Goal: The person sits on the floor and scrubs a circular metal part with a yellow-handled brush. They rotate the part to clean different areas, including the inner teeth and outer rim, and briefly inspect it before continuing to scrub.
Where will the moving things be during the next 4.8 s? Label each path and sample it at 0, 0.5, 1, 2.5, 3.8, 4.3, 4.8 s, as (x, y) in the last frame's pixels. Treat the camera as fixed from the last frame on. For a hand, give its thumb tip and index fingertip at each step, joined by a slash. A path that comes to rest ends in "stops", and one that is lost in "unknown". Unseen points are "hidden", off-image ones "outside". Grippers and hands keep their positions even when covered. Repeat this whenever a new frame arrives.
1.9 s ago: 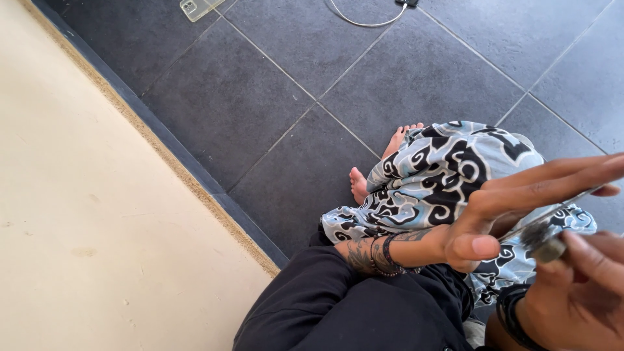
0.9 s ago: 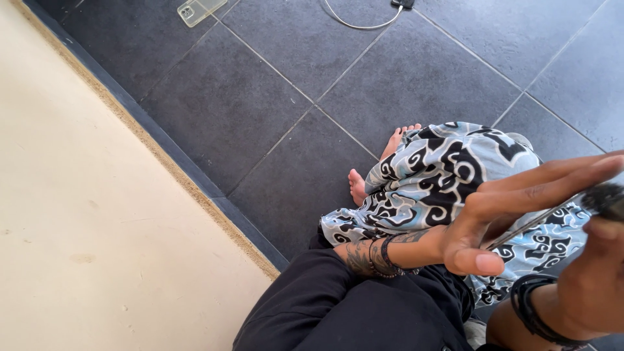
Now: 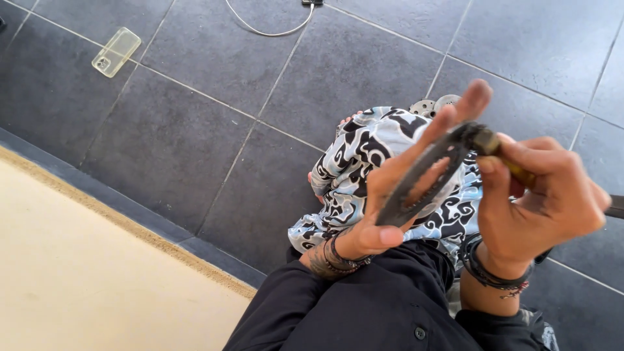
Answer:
toothed metal ring disc: (424, 179) (436, 181) (425, 191) (399, 157) (436, 174) (412, 162) (412, 166)
yellow-handled brush: (502, 156) (501, 161) (492, 145) (487, 223) (537, 214) (496, 183) (476, 176)
left hand: (392, 235)/(442, 114) (418, 234)/(461, 113) (417, 248)/(454, 126) (343, 158)/(377, 88) (351, 201)/(471, 111) (342, 185)/(437, 91) (346, 196)/(431, 102)
right hand: (484, 151)/(499, 154) (486, 163)/(503, 163) (483, 161)/(501, 161) (432, 231)/(517, 180) (501, 188)/(505, 185) (442, 202)/(517, 167) (470, 180)/(490, 168)

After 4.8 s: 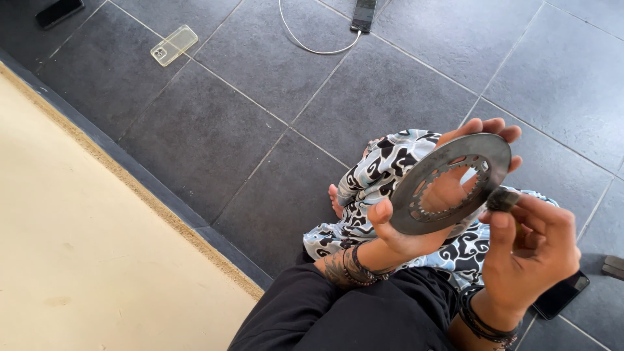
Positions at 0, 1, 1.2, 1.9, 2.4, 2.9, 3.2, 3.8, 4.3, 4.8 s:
toothed metal ring disc: (451, 184) (452, 189) (451, 185) (449, 190) (450, 187) (459, 188) (476, 193) (478, 198) (480, 208) (482, 211)
yellow-handled brush: (507, 207) (497, 211) (445, 242) (441, 246) (483, 223) (445, 244) (465, 241) (478, 241) (491, 228) (506, 211)
left hand: (384, 201)/(477, 129) (414, 205)/(485, 131) (395, 206)/(483, 128) (395, 221)/(478, 133) (400, 217)/(477, 128) (410, 221)/(460, 141) (422, 247)/(483, 155) (431, 252)/(498, 171) (422, 257)/(493, 181) (418, 265)/(487, 189)
right hand: (502, 209)/(522, 202) (480, 210)/(493, 209) (444, 241)/(453, 231) (444, 246)/(452, 232) (463, 223)/(471, 223) (446, 251)/(452, 229) (461, 247)/(473, 226) (487, 237)/(496, 217) (490, 231)/(505, 216) (504, 217)/(518, 204)

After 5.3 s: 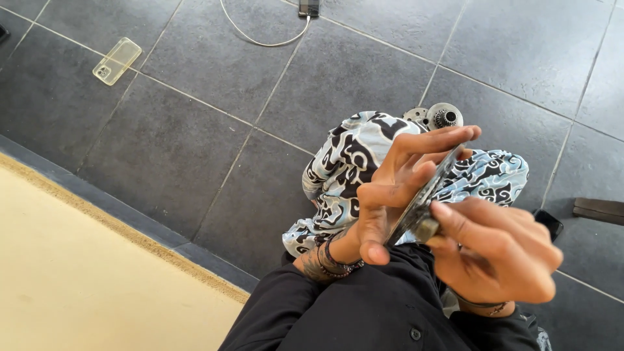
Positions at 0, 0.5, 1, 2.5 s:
toothed metal ring disc: (426, 195) (426, 198) (424, 199) (388, 170)
yellow-handled brush: (429, 229) (474, 176) (455, 202) (440, 186)
left hand: (376, 255)/(429, 167) (385, 263)/(437, 174) (387, 266)/(436, 176) (349, 207)/(380, 137)
right hand: (443, 223)/(450, 205) (463, 191)/(478, 170) (456, 210)/(466, 189) (431, 185)/(442, 181)

